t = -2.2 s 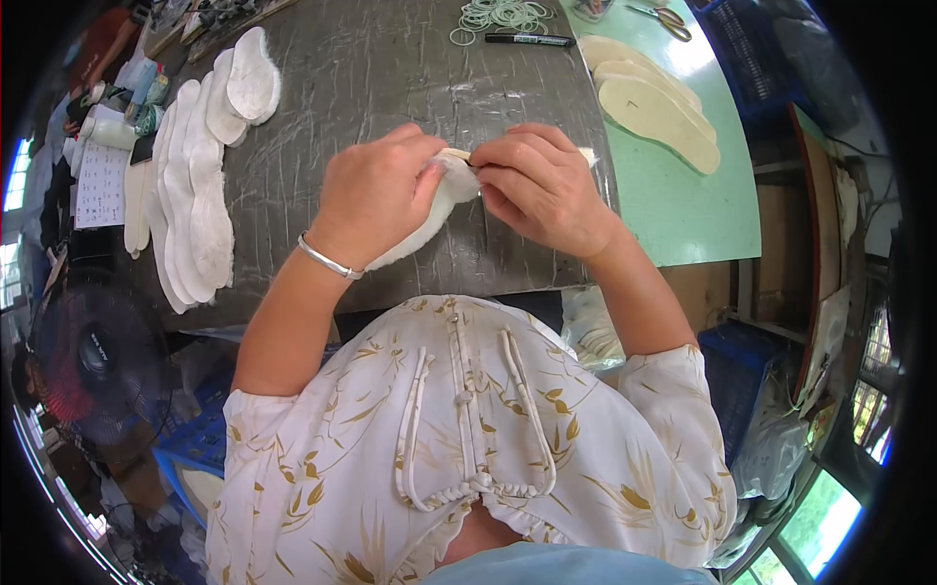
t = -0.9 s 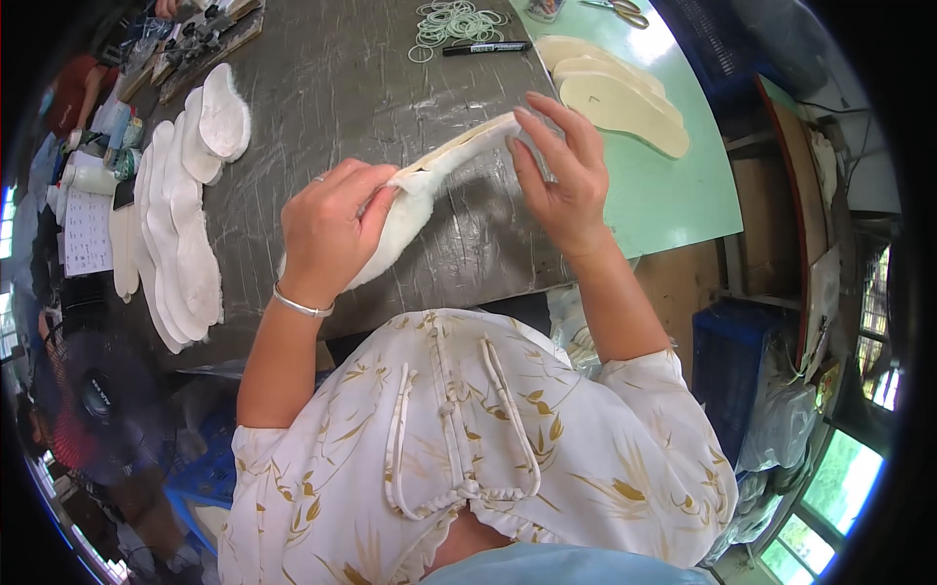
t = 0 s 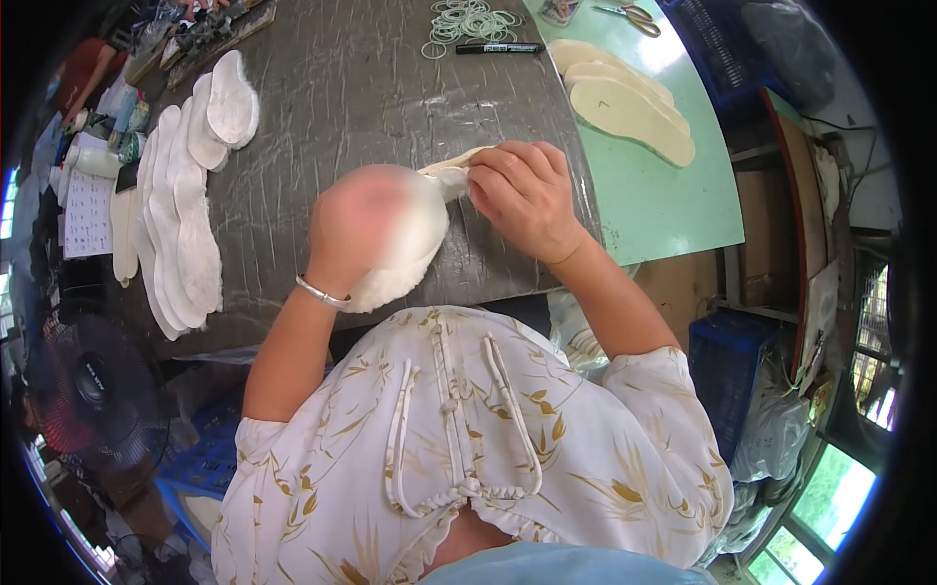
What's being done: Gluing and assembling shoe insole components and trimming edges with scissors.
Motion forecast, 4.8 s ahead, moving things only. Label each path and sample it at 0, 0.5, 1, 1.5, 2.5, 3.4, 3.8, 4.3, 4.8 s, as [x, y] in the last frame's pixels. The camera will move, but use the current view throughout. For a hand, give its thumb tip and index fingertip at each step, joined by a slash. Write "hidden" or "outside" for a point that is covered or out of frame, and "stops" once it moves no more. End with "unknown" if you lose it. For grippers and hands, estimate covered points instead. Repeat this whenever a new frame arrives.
white fleece insole with cream backing: [422, 212] [415, 217] [422, 212] [419, 215] [417, 226] [419, 215] [405, 238] [367, 185] [371, 172]
left hand: [402, 189]/[399, 183] [391, 189]/[394, 181] [405, 188]/[404, 181] [402, 188]/[401, 184] [425, 185]/[432, 169] [423, 159]/[427, 150] [431, 173]/[435, 158] [317, 118]/[318, 119] [303, 109]/[304, 105]
right hand: [479, 188]/[479, 177] [480, 204]/[485, 203] [461, 191]/[464, 178] [463, 206]/[465, 201] [481, 164]/[474, 141] [459, 157]/[467, 131] [447, 162]/[453, 158] [432, 190]/[441, 188] [452, 208]/[433, 148]

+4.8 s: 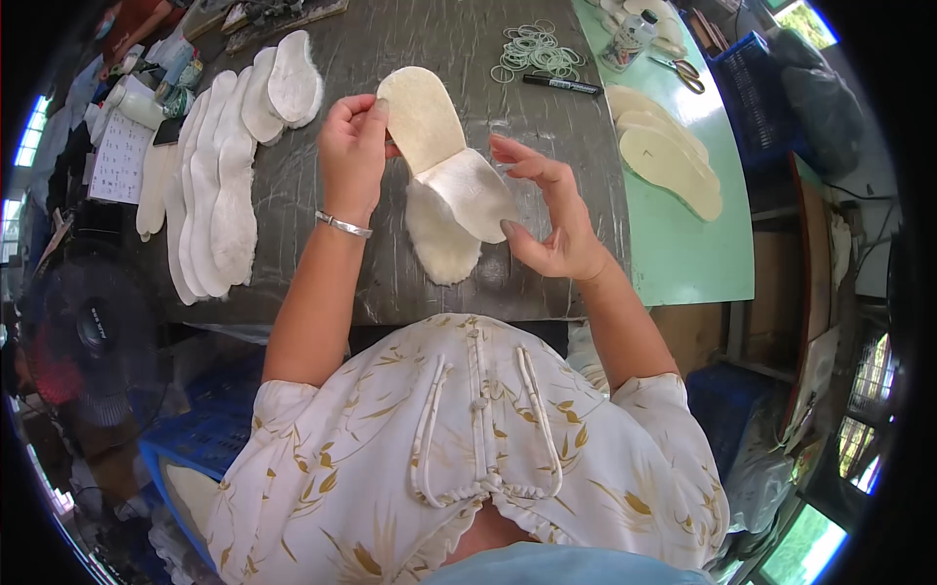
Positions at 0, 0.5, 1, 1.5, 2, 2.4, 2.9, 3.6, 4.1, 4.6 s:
white fleece insole with cream backing: [439, 178] [436, 192] [473, 192] [490, 171] [506, 151] [533, 155] [503, 194] [471, 184] [475, 187] [529, 188]
left hand: [380, 104]/[379, 100] [403, 107]/[399, 101] [423, 107]/[423, 102] [443, 103]/[442, 95] [483, 99]/[488, 83] [524, 183]/[520, 112] [490, 198]/[501, 163] [448, 96]/[446, 123] [454, 95]/[462, 109] [521, 111]/[534, 109]
right hand: [511, 226]/[508, 168] [505, 214]/[479, 196] [515, 159]/[511, 142] [517, 158]/[513, 123] [548, 115]/[537, 88] [593, 103]/[587, 76] [594, 167]/[603, 146] [526, 262]/[502, 236] [556, 245]/[538, 226] [582, 146]/[580, 98]

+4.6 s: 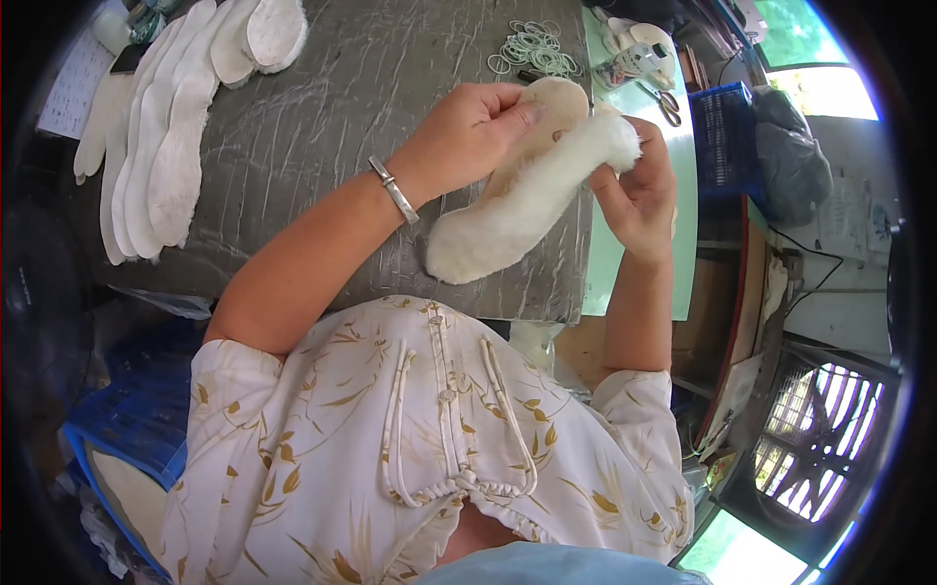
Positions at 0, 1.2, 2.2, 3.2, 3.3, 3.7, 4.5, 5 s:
white fleece insole with cream backing: [524, 193] [554, 192] [546, 202] [460, 225] [448, 228] [437, 233] [456, 189] [478, 181]
left hand: [539, 115]/[546, 114] [531, 224]/[531, 187] [513, 206]/[512, 186] [448, 217]/[438, 206] [443, 223]/[430, 206] [497, 184]/[490, 191] [466, 88]/[474, 78] [472, 128]/[477, 99]
right hand: [590, 166]/[603, 120] [647, 168]/[656, 151] [654, 187]/[669, 182] [555, 229]/[562, 213] [540, 225]/[545, 209] [518, 236]/[522, 226] [505, 117]/[489, 85] [526, 106]/[537, 53]

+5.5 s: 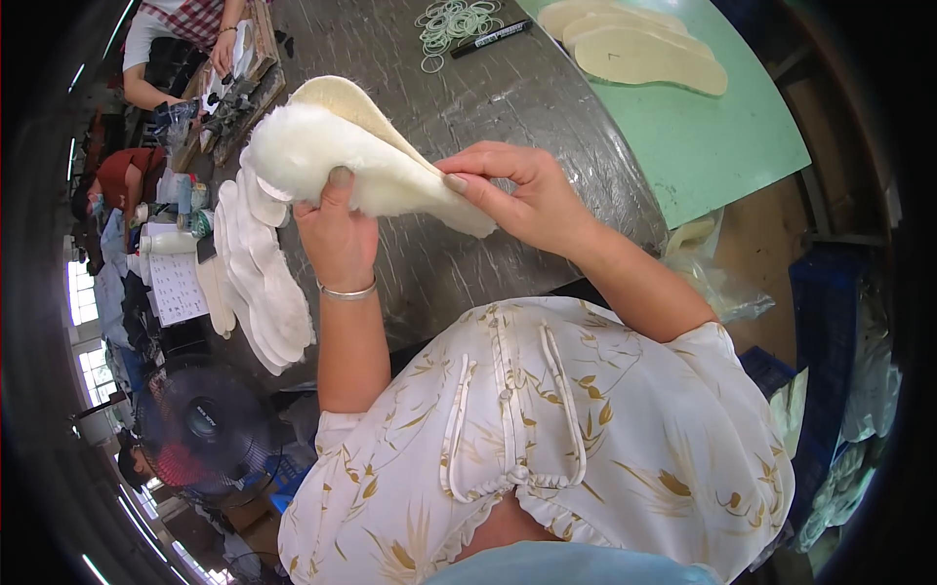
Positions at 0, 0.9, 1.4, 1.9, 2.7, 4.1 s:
white fleece insole with cream backing: [378, 168] [356, 176] [358, 178] [364, 184] [370, 171] [355, 167]
left hand: [337, 170]/[318, 139] [347, 186]/[315, 151] [369, 194]/[324, 155] [384, 200]/[348, 165] [383, 192]/[373, 167] [318, 171]/[296, 146]
right hand: [458, 185]/[438, 171] [426, 193]/[411, 178] [414, 183]/[404, 153] [415, 186]/[406, 172] [416, 176]/[405, 164] [395, 148]/[400, 136]

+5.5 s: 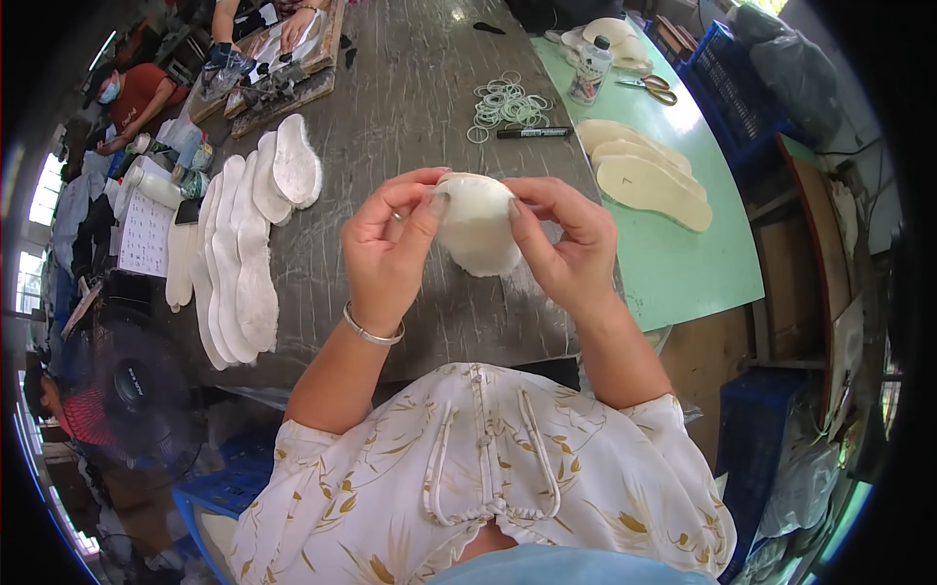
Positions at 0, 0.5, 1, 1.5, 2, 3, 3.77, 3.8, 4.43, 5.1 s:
white fleece insole with cream backing: [477, 222] [485, 223] [497, 226] [470, 279] [453, 291] [459, 287] [459, 288] [455, 288] [432, 286] [438, 290]
left hand: [435, 203]/[437, 190] [454, 202]/[452, 190] [506, 241]/[485, 202] [469, 285]/[471, 271] [499, 306]/[500, 289] [492, 298]/[490, 292] [491, 305]/[490, 292] [490, 305]/[489, 291] [486, 309]/[491, 289] [469, 304]/[475, 284]
right hand: [509, 210]/[503, 191] [515, 192]/[505, 170] [587, 195]/[579, 177] [553, 262]/[545, 251] [550, 291]/[544, 279] [542, 293]/[536, 278] [543, 299]/[545, 291] [545, 299]/[547, 292] [509, 305]/[509, 293] [500, 303]/[501, 293]

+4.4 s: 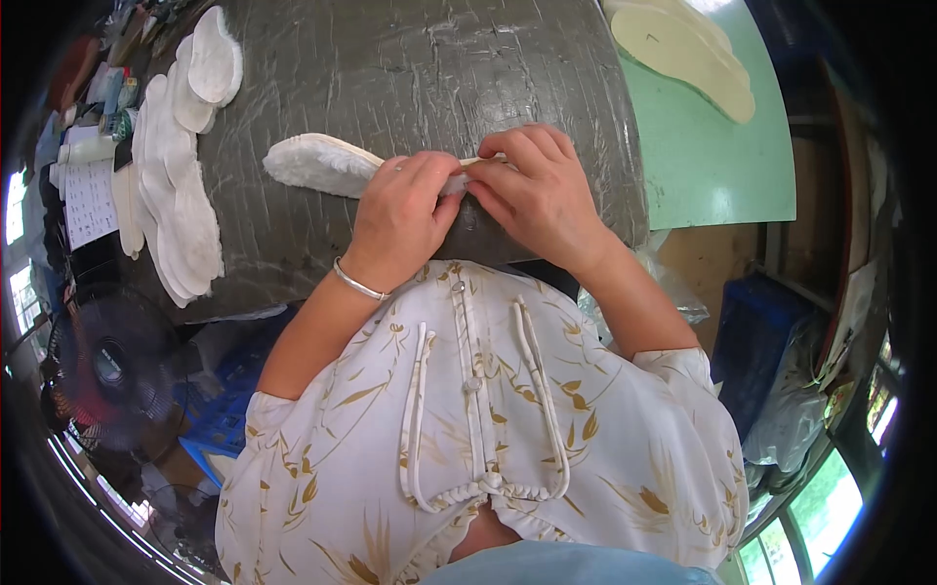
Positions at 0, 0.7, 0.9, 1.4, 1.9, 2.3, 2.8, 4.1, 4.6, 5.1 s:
white fleece insole with cream backing: [373, 173] [384, 176] [382, 174] [436, 208] [450, 206] [457, 194] [449, 200] [458, 204] [447, 206] [443, 205]
left hand: [453, 194]/[457, 168] [428, 189]/[434, 162] [441, 178]/[438, 170] [433, 173]/[431, 171] [431, 219]/[441, 193] [424, 206]/[444, 179] [432, 210]/[438, 191] [449, 212]/[452, 189] [430, 206]/[433, 191] [438, 214]/[447, 176]
right hand: [483, 190]/[482, 175] [471, 185]/[472, 173] [474, 186]/[473, 178] [484, 200]/[485, 200] [503, 201]/[500, 186] [498, 193]/[506, 187] [489, 201]/[486, 169] [483, 197]/[487, 189] [493, 222]/[487, 203] [492, 204]/[496, 191]

